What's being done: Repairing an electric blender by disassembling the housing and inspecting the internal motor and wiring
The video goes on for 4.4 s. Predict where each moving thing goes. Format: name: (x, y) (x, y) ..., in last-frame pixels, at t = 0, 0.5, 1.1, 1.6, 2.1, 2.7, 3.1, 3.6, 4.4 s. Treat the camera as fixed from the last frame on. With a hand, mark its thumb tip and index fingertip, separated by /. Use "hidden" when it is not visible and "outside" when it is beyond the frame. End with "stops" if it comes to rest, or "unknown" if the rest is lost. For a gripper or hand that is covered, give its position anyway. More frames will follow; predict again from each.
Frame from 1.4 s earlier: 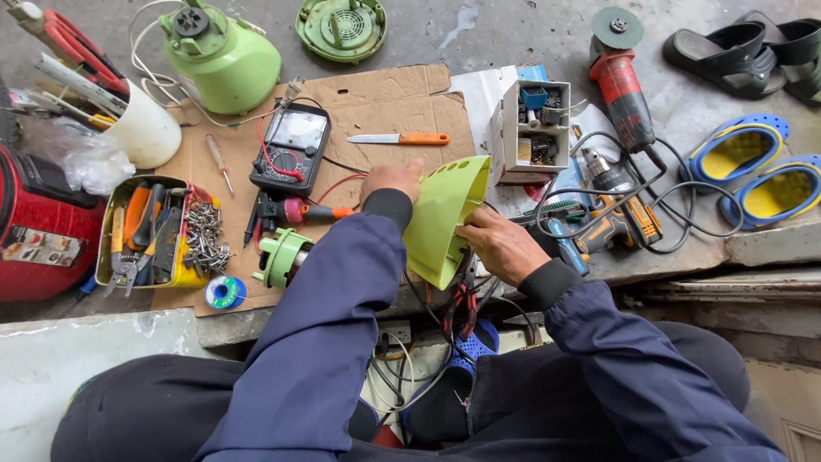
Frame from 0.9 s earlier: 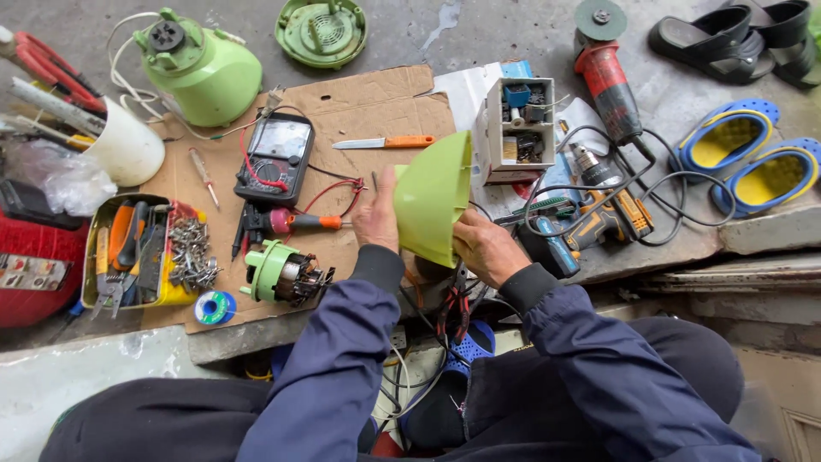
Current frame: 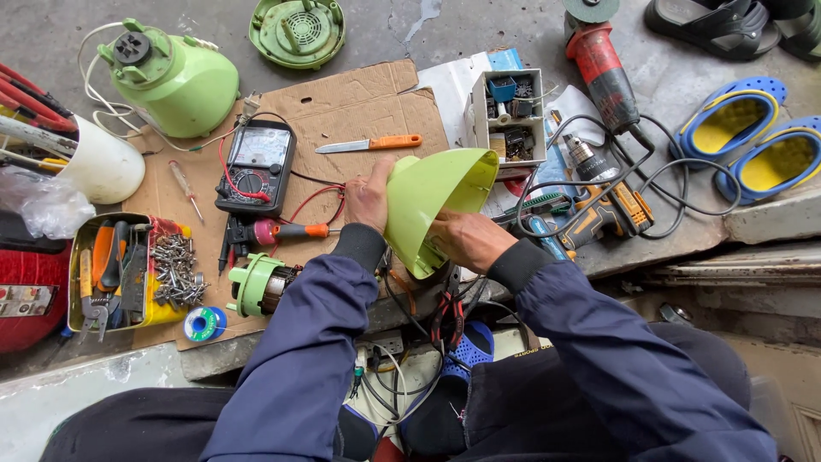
light green hollow blender housing shell: (436, 205) (439, 205) (444, 206) (431, 207) (405, 276) (388, 292) (392, 302) (382, 313) (370, 327)
small white wiping wad: hidden (460, 239) (459, 233) (443, 242) hidden hidden hidden hidden hidden
left hand: (393, 158)/(399, 190) (394, 157)/(400, 187) (400, 157)/(405, 191) (407, 162)/(401, 178) (363, 232)/(361, 241) (333, 251)/(345, 259) (345, 262)/(352, 267) (314, 265)/(335, 288) (265, 285)/(322, 309)
right hand: (435, 239)/(430, 241) (463, 243)/(464, 242) (469, 240)/(469, 241) (447, 253)/(454, 253) (418, 264)/(420, 269) (392, 275)/(397, 283) (386, 287)/(395, 299) (383, 329)/(386, 333) (374, 390)/(396, 393)

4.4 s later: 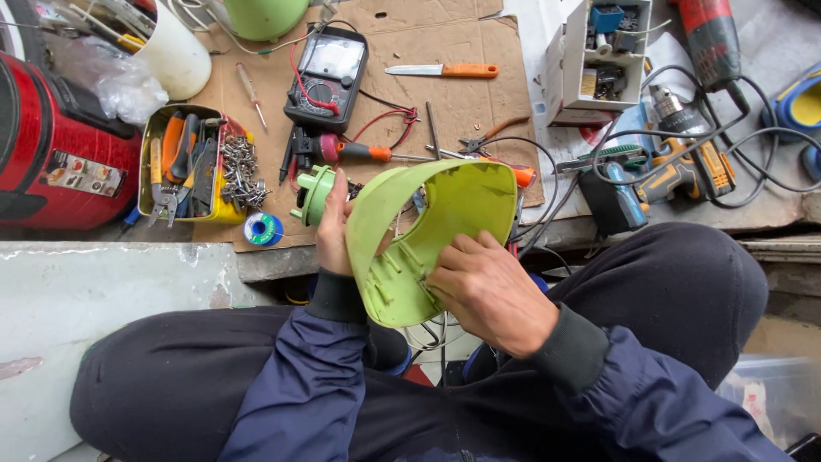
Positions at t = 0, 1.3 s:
left hand: (330, 178)/(382, 210) (330, 199)/(371, 226)
right hand: (431, 286)/(451, 292) (404, 287)/(404, 293)

